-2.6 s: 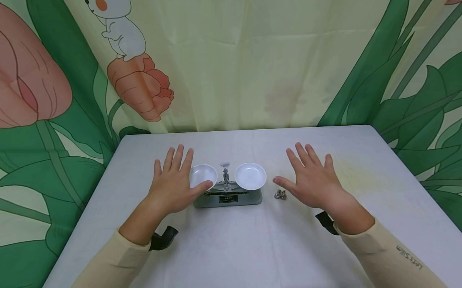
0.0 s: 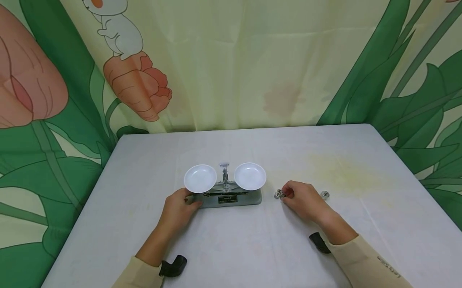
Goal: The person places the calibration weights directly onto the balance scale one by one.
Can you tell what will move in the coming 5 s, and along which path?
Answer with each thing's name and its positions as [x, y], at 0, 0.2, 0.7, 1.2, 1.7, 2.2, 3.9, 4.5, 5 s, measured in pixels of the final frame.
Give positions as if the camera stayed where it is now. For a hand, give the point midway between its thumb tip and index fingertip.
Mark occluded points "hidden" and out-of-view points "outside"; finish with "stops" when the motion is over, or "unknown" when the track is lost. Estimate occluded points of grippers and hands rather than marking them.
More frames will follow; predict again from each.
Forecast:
medium steel calibration weight: [282, 195] [282, 195] [282, 195] [282, 192] [278, 180] [258, 172] [244, 171] stops
right hand: [286, 197] [286, 198] [285, 198] [287, 193] [281, 182] [261, 174] [257, 167] [280, 176] [287, 189]

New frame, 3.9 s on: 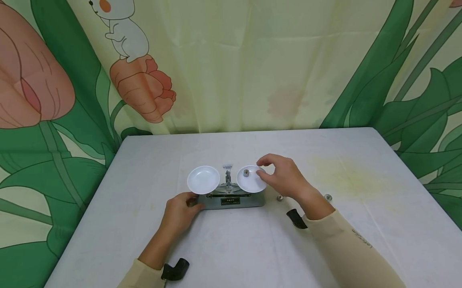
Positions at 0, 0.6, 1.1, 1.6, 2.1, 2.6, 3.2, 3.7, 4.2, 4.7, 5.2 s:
tiny steel calibration weight: hidden [285, 194] [286, 194] [286, 193] [286, 190] [283, 175] [260, 171] [253, 172] stops
right hand: [260, 169] [283, 178] [290, 192] [290, 194] [290, 192] [287, 177] [263, 171] [256, 173] [255, 172] [273, 170] [288, 185]

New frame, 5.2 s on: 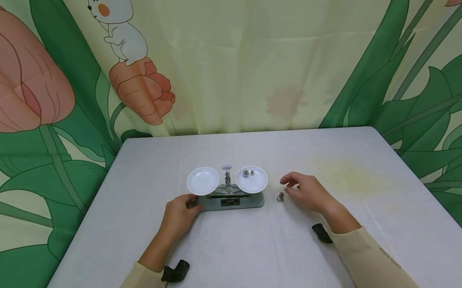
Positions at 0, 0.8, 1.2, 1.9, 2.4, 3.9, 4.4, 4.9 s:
small steel calibration weight: [282, 194] [282, 194] [281, 194] [284, 190] [285, 181] [253, 177] [247, 178] [247, 179]
right hand: [287, 185] [285, 192] [284, 194] [287, 191] [290, 183] [255, 180] [250, 182] [250, 182]

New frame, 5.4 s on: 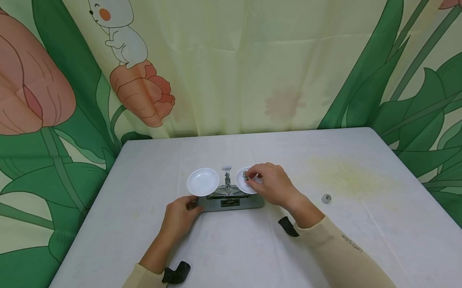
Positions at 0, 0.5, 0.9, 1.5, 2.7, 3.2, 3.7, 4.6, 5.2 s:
medium steel calibration weight: [279, 199] [279, 199] [279, 199] [279, 199] [280, 197] [280, 185] [268, 175] [255, 177] [254, 178]
right hand: [250, 181] [264, 175] [280, 177] [282, 193] [281, 197] [284, 185] [270, 177] [256, 179] [256, 179]

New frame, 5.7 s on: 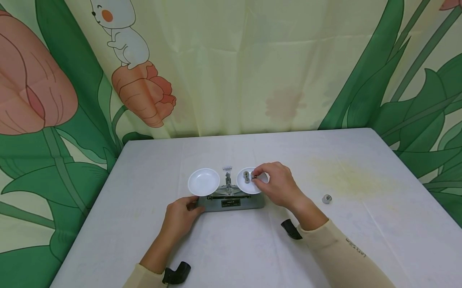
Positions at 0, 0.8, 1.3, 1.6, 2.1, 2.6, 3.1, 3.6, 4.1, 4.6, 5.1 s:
large steel calibration weight: [327, 199] [327, 199] [327, 199] [327, 199] [327, 198] [327, 198] [319, 190] [291, 176] [257, 166] [222, 167] [205, 174]
right hand: [256, 179] [299, 175] [323, 187] [327, 192] [330, 198] [331, 199] [322, 189] [295, 176] [259, 166] [223, 168] [206, 174]

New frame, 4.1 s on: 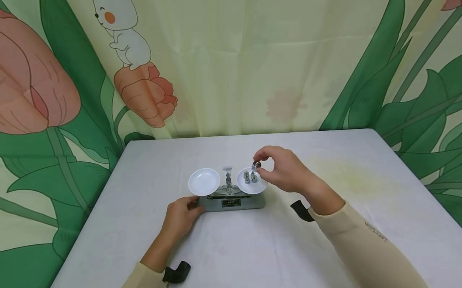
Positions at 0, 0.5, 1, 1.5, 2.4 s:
large steel calibration weight: [256, 166] [221, 167] [205, 174] [203, 176] [204, 178]
right hand: [259, 166] [224, 168] [206, 174] [204, 177] [205, 178]

